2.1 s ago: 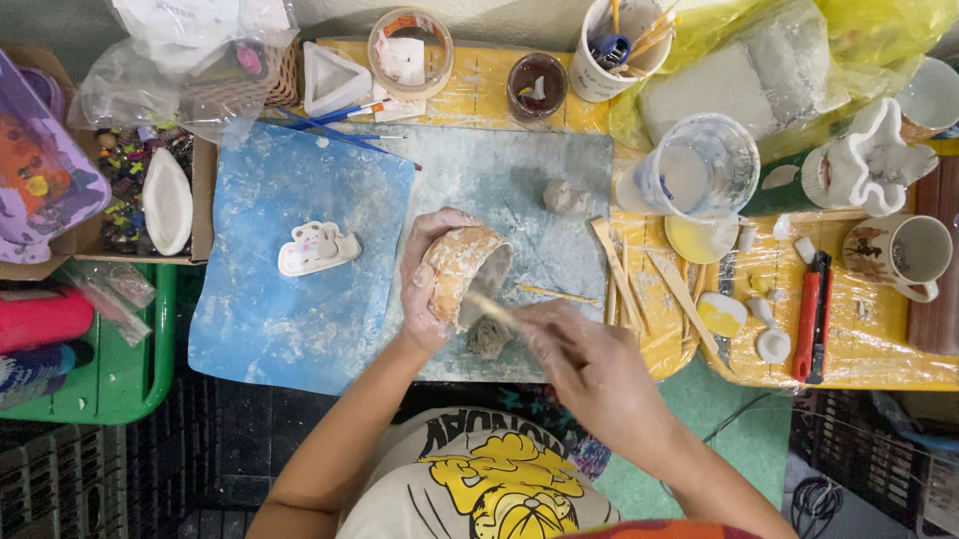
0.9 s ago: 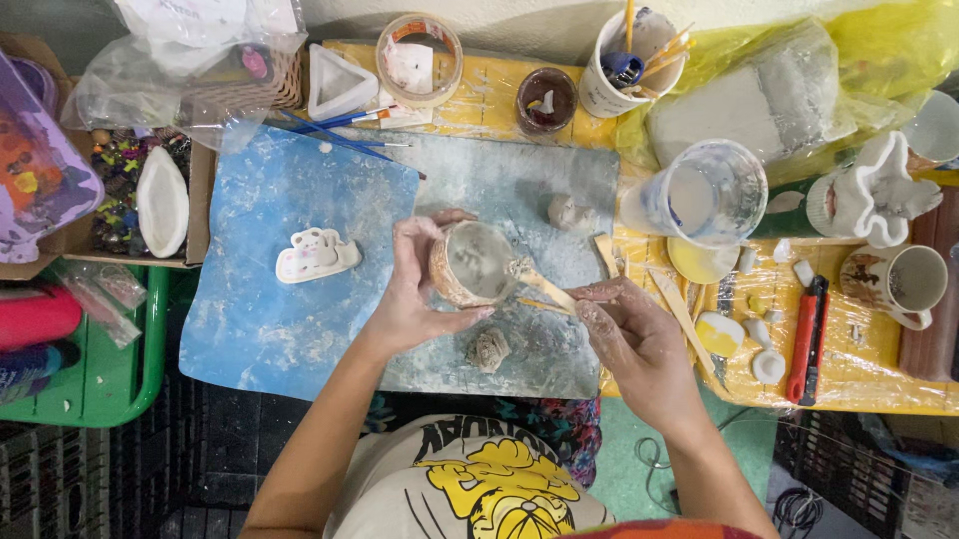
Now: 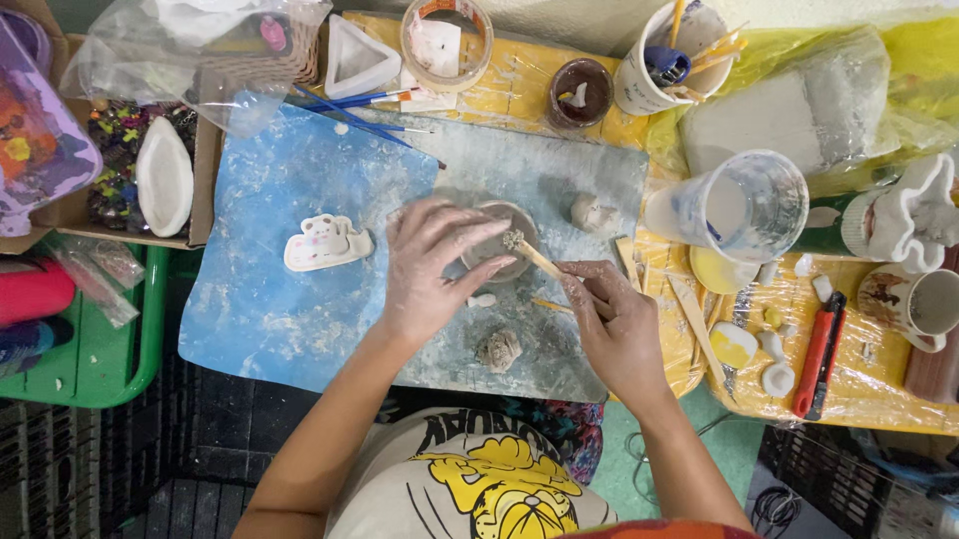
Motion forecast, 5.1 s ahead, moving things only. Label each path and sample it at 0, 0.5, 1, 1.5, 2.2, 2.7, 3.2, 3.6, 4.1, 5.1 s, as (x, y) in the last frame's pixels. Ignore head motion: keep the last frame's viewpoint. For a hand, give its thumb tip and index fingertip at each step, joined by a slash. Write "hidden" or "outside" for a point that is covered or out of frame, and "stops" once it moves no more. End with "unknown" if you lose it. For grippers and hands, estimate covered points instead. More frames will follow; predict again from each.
wooden sculpting tool: (551, 269) (554, 272) (554, 276) (551, 279) (553, 281) (561, 276) (566, 272) (606, 279) (572, 266) hidden
left hand: (507, 269)/(501, 227) (499, 258)/(501, 225) (498, 252)/(510, 226) (501, 252)/(504, 234) (509, 258)/(509, 234) (490, 247)/(509, 213) (498, 249)/(508, 230) (503, 260)/(513, 232) (482, 309)/(483, 294) (484, 319)/(484, 301)
right hand: (573, 285)/(565, 268) (573, 284)/(564, 271) (568, 285)/(561, 270) (562, 283)/(553, 271) (561, 289)/(558, 275) (578, 289)/(578, 274) (580, 288)/(583, 271) (614, 296)/(620, 278) (521, 319)/(523, 299) (513, 265)/(519, 254)

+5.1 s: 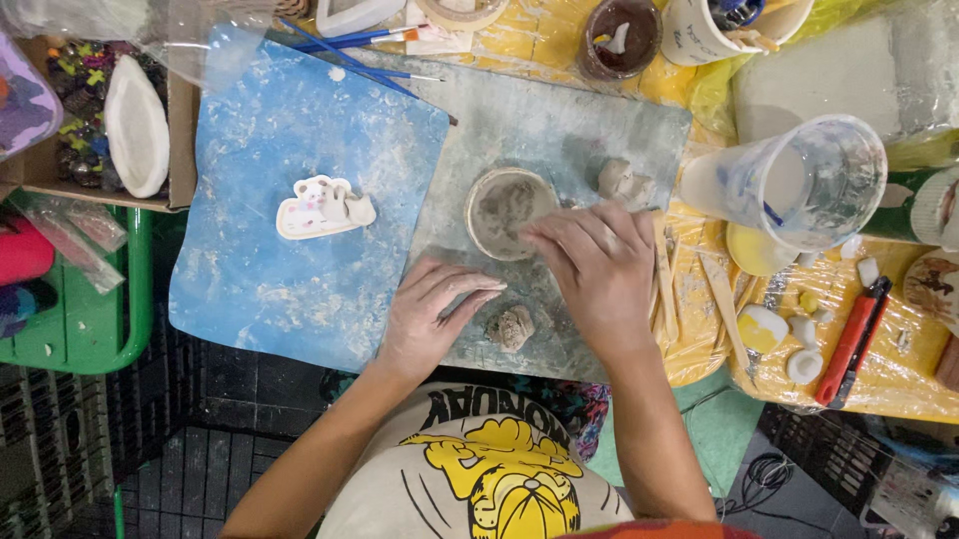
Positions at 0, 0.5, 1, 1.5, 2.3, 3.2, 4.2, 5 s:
small pale piece of clay: (496, 284) (495, 259) (515, 236) (508, 230) (485, 223) (476, 223) (473, 223) (484, 221)
left hand: (494, 298)/(495, 279) (487, 275)/(476, 257) (510, 253)/(503, 227) (506, 247)/(501, 222) (491, 236)/(486, 215) (486, 237)/(478, 214) stops
right hand: (530, 241)/(538, 229) (515, 261)/(519, 247) (529, 229)/(526, 235) (523, 231)/(527, 222) (520, 212)/(532, 218) (525, 228)/(523, 211) (529, 224)/(527, 206) (526, 229)/(517, 206)

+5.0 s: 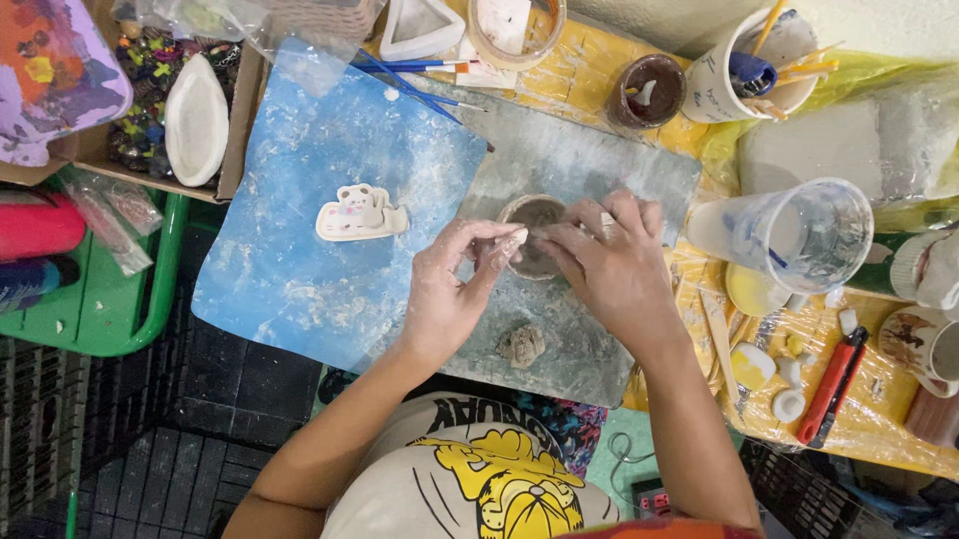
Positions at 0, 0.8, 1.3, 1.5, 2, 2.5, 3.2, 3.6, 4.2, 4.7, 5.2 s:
small pale piece of clay: (514, 238) (528, 246) (539, 243) (536, 246) (532, 241) (501, 227) (507, 229) (509, 230) (506, 227) (503, 234) (504, 238)
left hand: (509, 252)/(514, 231) (519, 251)/(520, 239) (525, 259)/(527, 229) (531, 257)/(536, 241) (525, 247)/(526, 238) (497, 235)/(497, 223) (504, 232)/(503, 225) (506, 235)/(507, 228) (503, 231)/(501, 225) (499, 240)/(498, 226) (502, 243)/(504, 227)
right hand: (549, 249)/(543, 228) (534, 255)/(539, 252) (544, 257)/(540, 248) (540, 263)/(539, 260) (541, 257)/(546, 249) (546, 244)/(560, 226) (553, 257)/(562, 229) (557, 261)/(552, 231) stops

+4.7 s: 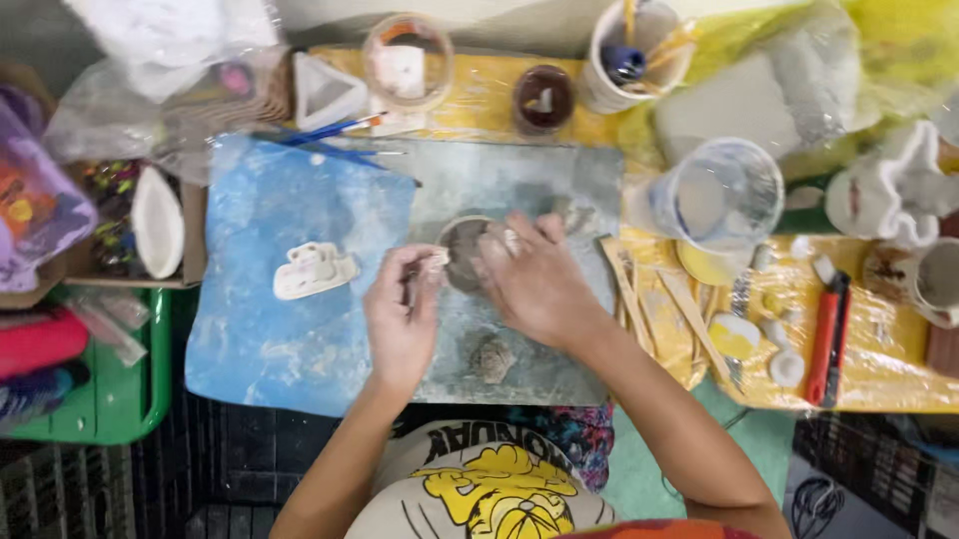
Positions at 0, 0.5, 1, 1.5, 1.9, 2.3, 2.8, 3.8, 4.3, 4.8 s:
small pale piece of clay: (437, 259) (441, 263) (450, 260) (450, 258) (461, 266) (459, 268) (461, 274) (469, 259) stops
left hand: (434, 265)/(432, 252) (440, 267)/(440, 253) (447, 266)/(445, 253) (448, 267)/(447, 252) (454, 273)/(460, 273) (450, 268)/(467, 268) (455, 280)/(470, 279) (465, 271)/(459, 266) (468, 266)/(454, 274) (462, 276)/(462, 266)
right hand: (481, 274)/(482, 253) (487, 264)/(477, 250) (479, 262)/(488, 256) (479, 272)/(478, 252) (461, 284)/(464, 259) (461, 283)/(455, 267) (472, 283)/(461, 268) (480, 266)/(487, 261) (490, 254)/(500, 258) (481, 262)/(481, 260)

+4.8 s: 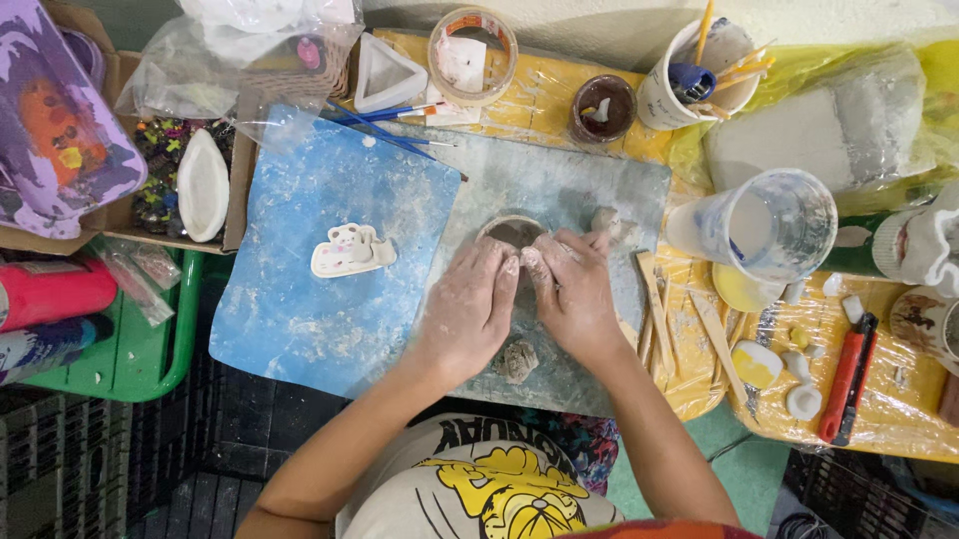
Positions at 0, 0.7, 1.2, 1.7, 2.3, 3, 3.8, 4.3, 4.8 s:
small pale piece of clay: (523, 258) (517, 266) (503, 261) (514, 260) (512, 256) (518, 259) (517, 264) (516, 267) (523, 278)
left hand: (513, 270)/(512, 260) (509, 267)/(507, 261) (498, 267)/(491, 255) (506, 266)/(500, 249) (513, 262)/(501, 261) (513, 265)/(513, 247) (497, 280)/(515, 235) (517, 263)/(531, 247) (521, 284)/(522, 262)
right hand: (530, 258)/(530, 256) (530, 275)/(527, 259) (538, 273)/(527, 255) (530, 264)/(533, 255) (528, 270)/(530, 257) (520, 280)/(524, 259) (542, 270)/(534, 245) (521, 289)/(525, 274) (530, 286)/(527, 276)

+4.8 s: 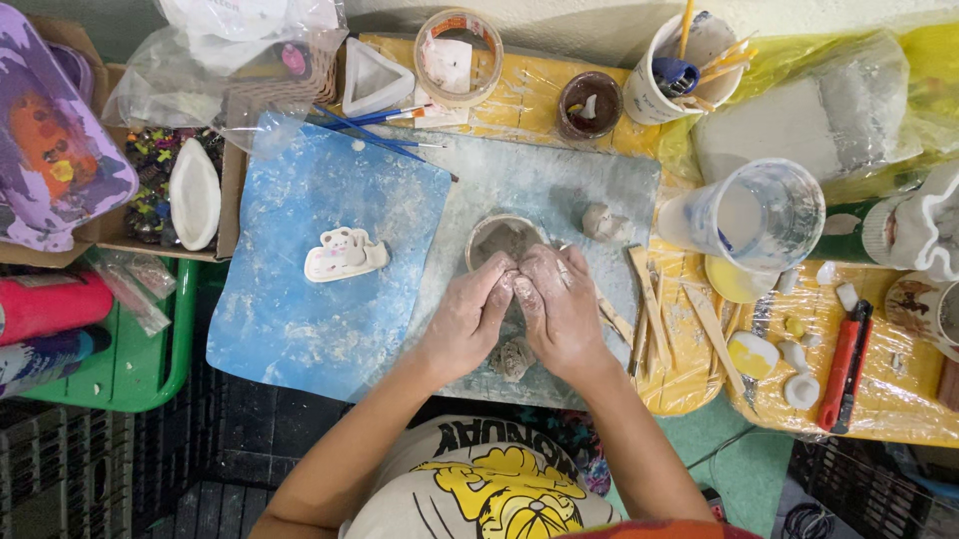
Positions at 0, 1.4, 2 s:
left hand: (512, 283)/(514, 261) (504, 268)/(502, 279) (493, 272)/(507, 280)
right hand: (520, 285)/(518, 275) (522, 274)/(514, 240) (512, 291)/(508, 277)

